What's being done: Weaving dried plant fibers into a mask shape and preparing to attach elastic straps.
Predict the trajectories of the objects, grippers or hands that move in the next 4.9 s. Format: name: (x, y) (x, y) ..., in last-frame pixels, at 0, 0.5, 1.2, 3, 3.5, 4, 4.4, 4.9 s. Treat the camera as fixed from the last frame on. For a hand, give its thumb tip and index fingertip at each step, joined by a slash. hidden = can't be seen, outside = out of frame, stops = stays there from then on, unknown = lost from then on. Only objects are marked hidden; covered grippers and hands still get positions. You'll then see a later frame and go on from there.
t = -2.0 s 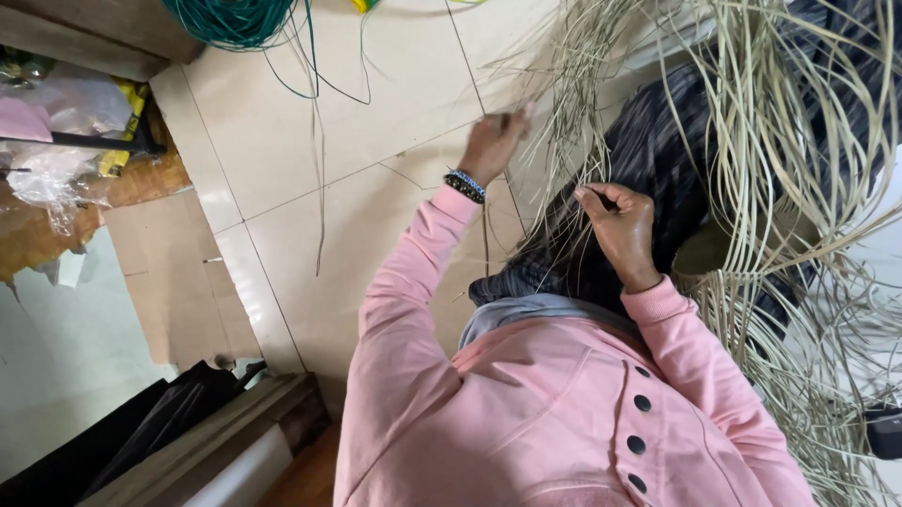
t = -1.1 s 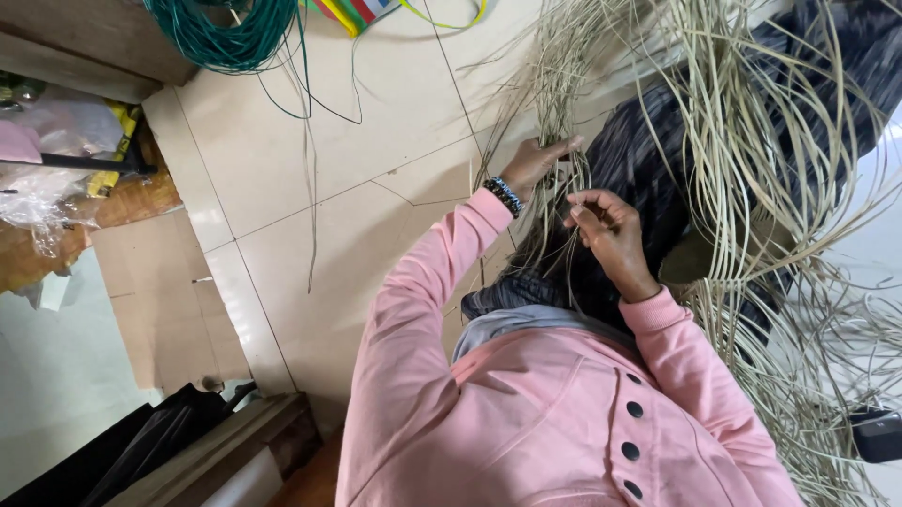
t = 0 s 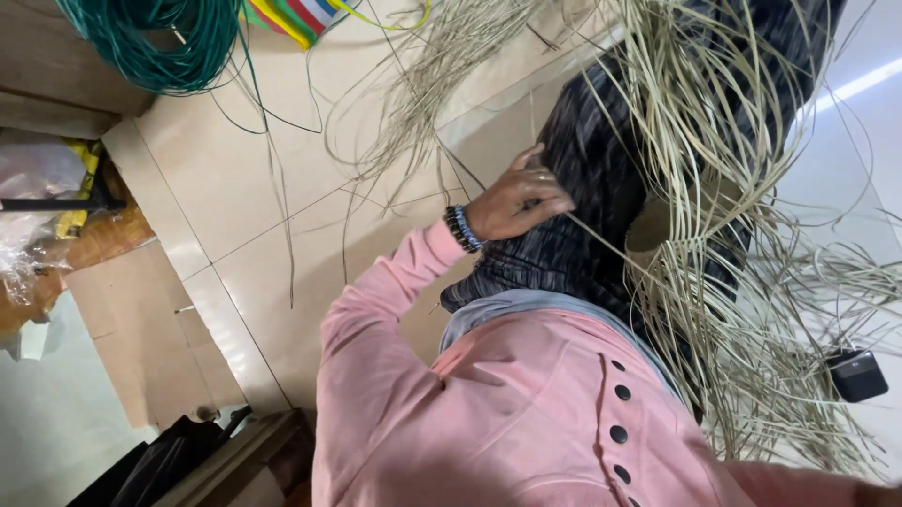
single dried fiber strand: (606, 242) (638, 261) (682, 277) (607, 318) (578, 305) (663, 346) (669, 336) (700, 331)
left hand: (562, 202)/(570, 208) (612, 256)/(615, 264) (680, 277)/(683, 283) (545, 297)/(541, 302) (478, 254)/(472, 259) (659, 334)/(660, 340) (685, 324)/(678, 335) (690, 337)/(671, 344)

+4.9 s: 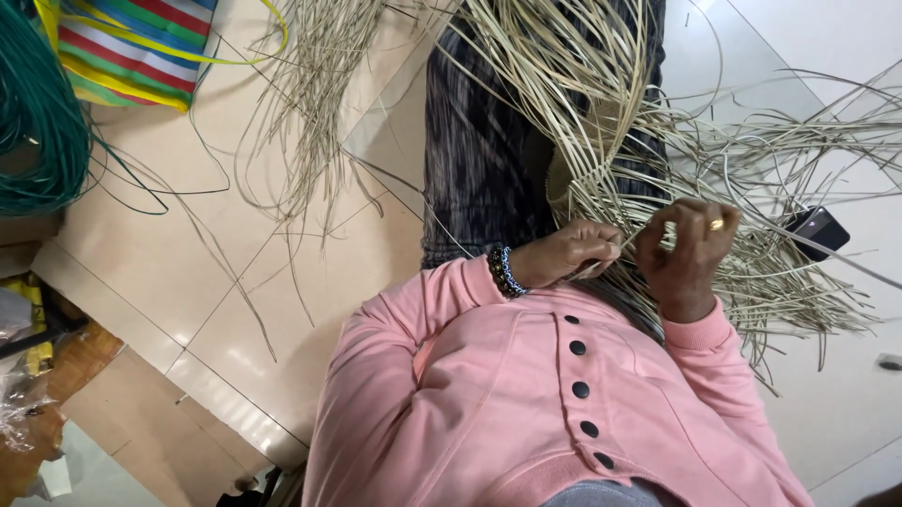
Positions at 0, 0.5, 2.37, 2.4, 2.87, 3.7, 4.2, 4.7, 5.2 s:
single dried fiber strand: (626, 241) (595, 248) (511, 201) (554, 211) (580, 187) (549, 193) (514, 165) (594, 210) (638, 244)
left hand: (615, 251)/(602, 265) (558, 266)/(547, 276) (512, 214)/(519, 204) (541, 221)/(547, 211) (595, 202)/(609, 196) (505, 185)/(506, 199) (394, 141)/(404, 155) (597, 204)/(583, 204) (643, 248)/(637, 242)
right hand: (667, 216)/(663, 216) (779, 187)/(780, 185) (728, 224)/(707, 233) (702, 220)/(680, 220) (616, 213)/(612, 204) (713, 209)/(707, 205) (823, 237)/(833, 242) (740, 237)/(739, 234) (673, 241)/(670, 239)

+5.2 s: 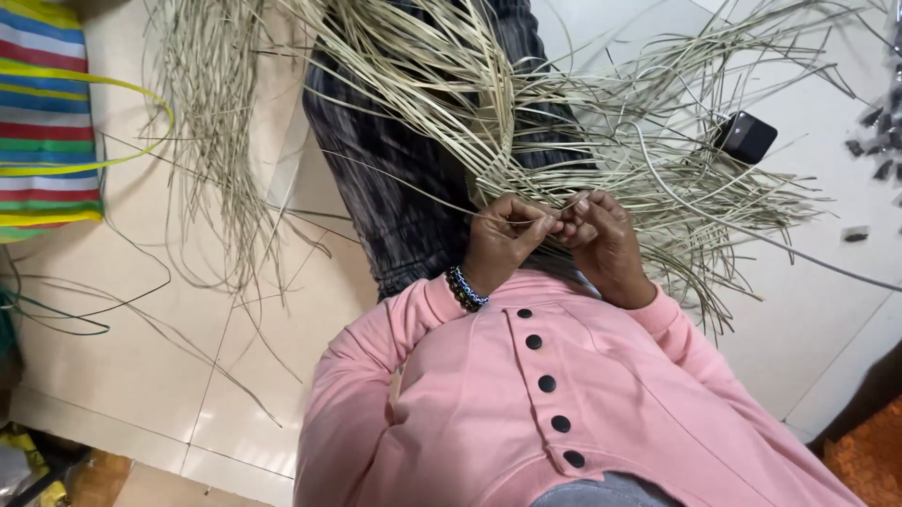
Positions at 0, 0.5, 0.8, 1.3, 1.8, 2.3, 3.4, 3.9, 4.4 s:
single dried fiber strand: (552, 215) (557, 234) (555, 235) (548, 244) (556, 252) (553, 258) (480, 241) (534, 256) (528, 280)
left hand: (554, 220)/(548, 216) (553, 236)/(557, 233) (548, 239)/(553, 238) (540, 248)/(544, 247) (549, 258)/(552, 254) (554, 283)/(545, 277) (169, 314)/(177, 312) (510, 269)/(520, 266) (537, 299)/(525, 265)
right hand: (585, 202)/(583, 200) (596, 206)/(600, 207) (611, 198)/(622, 201) (650, 185)/(656, 188) (574, 246)/(559, 239) (560, 253)/(560, 245) (799, 162)/(791, 158) (692, 197)/(675, 190) (549, 281)/(543, 274)

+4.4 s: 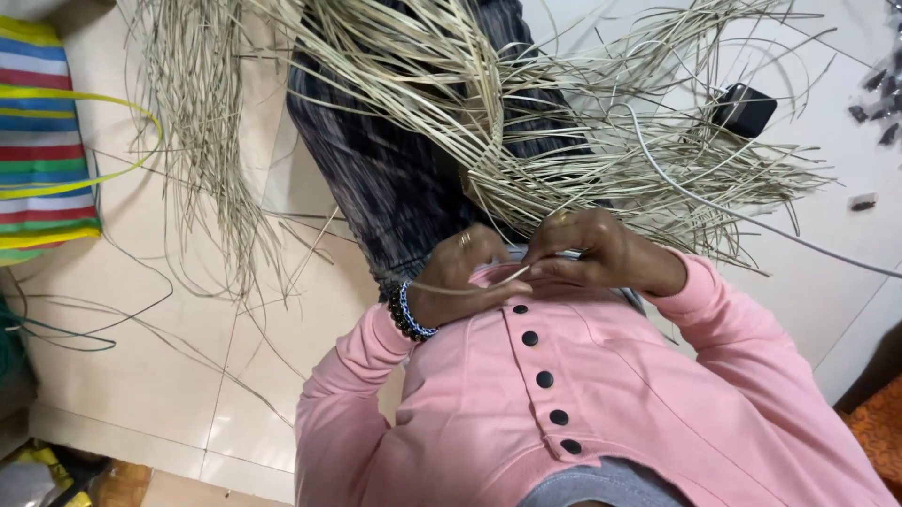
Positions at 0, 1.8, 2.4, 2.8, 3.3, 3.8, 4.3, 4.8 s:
single dried fiber strand: (516, 275) (332, 144) (483, 158) (478, 167) (471, 160) (460, 171) stops
right hand: (537, 274)/(530, 268) (657, 254)/(656, 260) (524, 125)/(521, 121) (513, 135)/(514, 128) (496, 119)/(504, 117) (512, 97)/(518, 103) (486, 173)/(470, 164) (471, 182)/(469, 180)

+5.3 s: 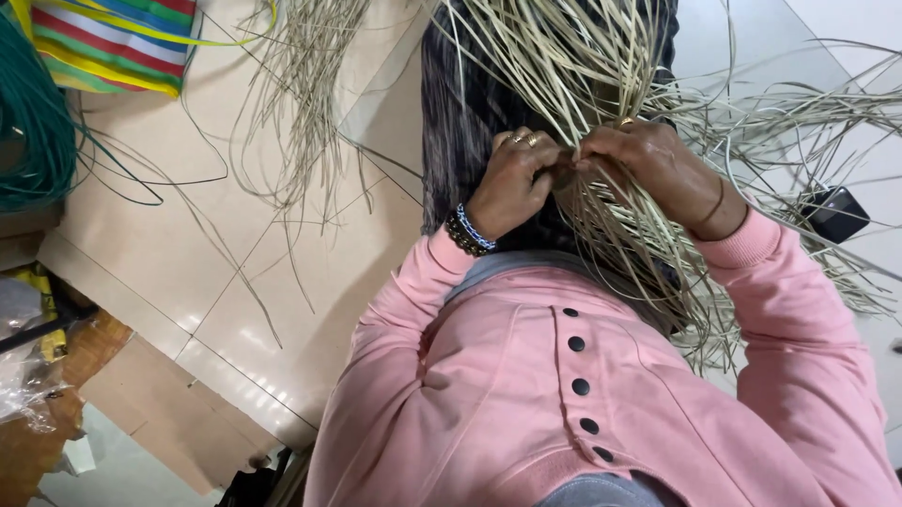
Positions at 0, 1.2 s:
left hand: (551, 176)/(555, 168) (570, 170)/(576, 159)

